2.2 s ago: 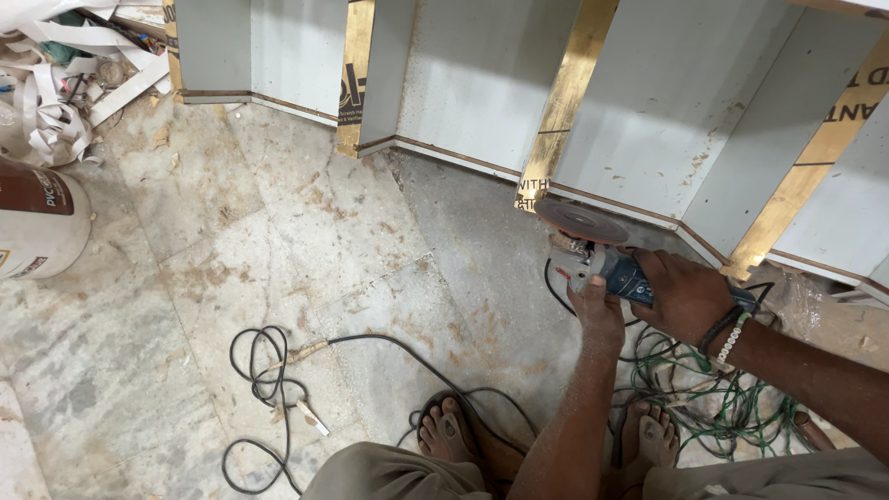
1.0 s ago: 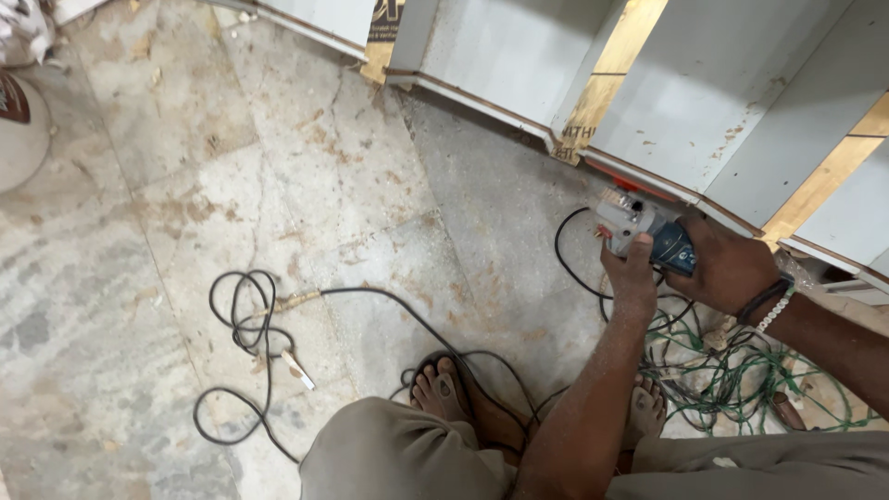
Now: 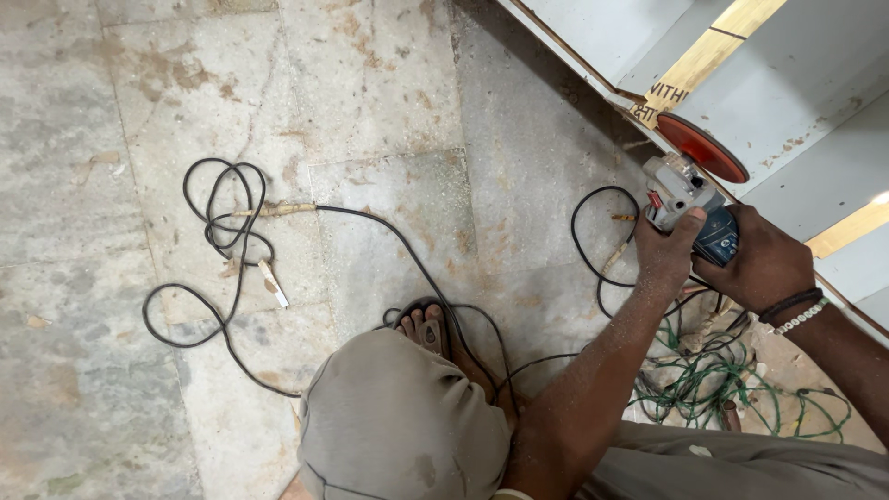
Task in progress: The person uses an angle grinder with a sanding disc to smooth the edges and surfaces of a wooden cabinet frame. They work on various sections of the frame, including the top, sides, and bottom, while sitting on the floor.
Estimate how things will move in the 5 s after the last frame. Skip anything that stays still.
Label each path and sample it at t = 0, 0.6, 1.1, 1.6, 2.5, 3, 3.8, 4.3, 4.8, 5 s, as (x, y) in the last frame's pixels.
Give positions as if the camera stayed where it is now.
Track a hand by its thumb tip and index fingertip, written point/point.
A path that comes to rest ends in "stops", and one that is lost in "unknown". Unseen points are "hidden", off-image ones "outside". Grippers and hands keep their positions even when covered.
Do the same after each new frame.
blue angle grinder with orange sanding disc: (692, 201) (707, 206) (761, 220) (745, 204) outside (853, 372) outside outside outside outside
left hand: (699, 213)/(677, 196) (716, 223)/(694, 207) (769, 249)/(745, 226) (630, 109)/(612, 127) (798, 263)/(796, 235) (757, 244)/(751, 230) (874, 289)/(848, 302) (846, 456)/(847, 415) outside outside
right hand: (693, 262)/(730, 213) (703, 269)/(747, 213) (730, 275)/(793, 223) (722, 280)/(770, 233) (864, 392)/outside (785, 394)/(809, 366) (873, 466)/(880, 442) outside outside outside

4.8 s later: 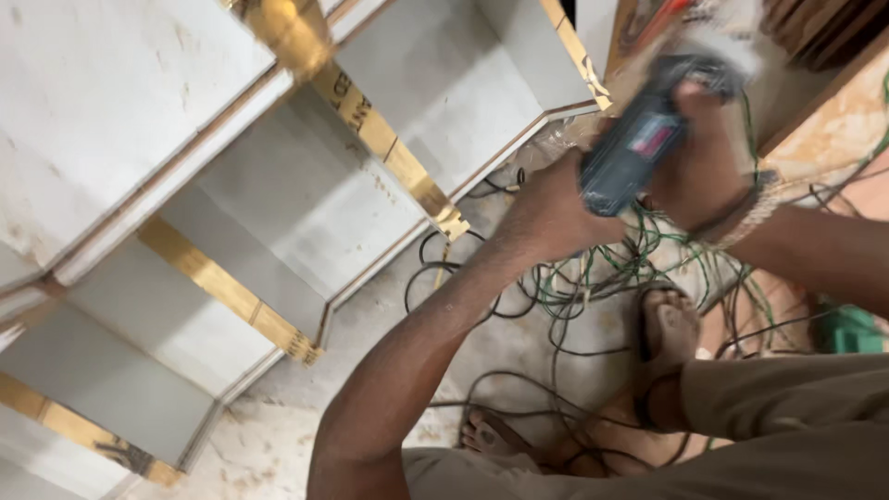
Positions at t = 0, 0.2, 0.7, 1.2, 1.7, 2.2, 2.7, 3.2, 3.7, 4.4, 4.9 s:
blue angle grinder with orange sanding disc: (667, 104) (616, 145) (566, 208) (585, 201) (576, 203) (573, 199) (574, 196) stops
left hand: (627, 240)/(599, 183) (571, 250)/(539, 196) (532, 296)/(507, 251) (559, 300)/(524, 257) (542, 297)/(514, 258) (542, 295)/(512, 254) (539, 288)/(511, 250) stops
right hand: (691, 95)/(644, 98) (657, 152)/(591, 139) (592, 221)/(538, 216) (617, 202)/(560, 208) (607, 205)/(553, 208) (605, 203)/(550, 210) (607, 199)/(549, 203) (607, 195)/(548, 203) stops

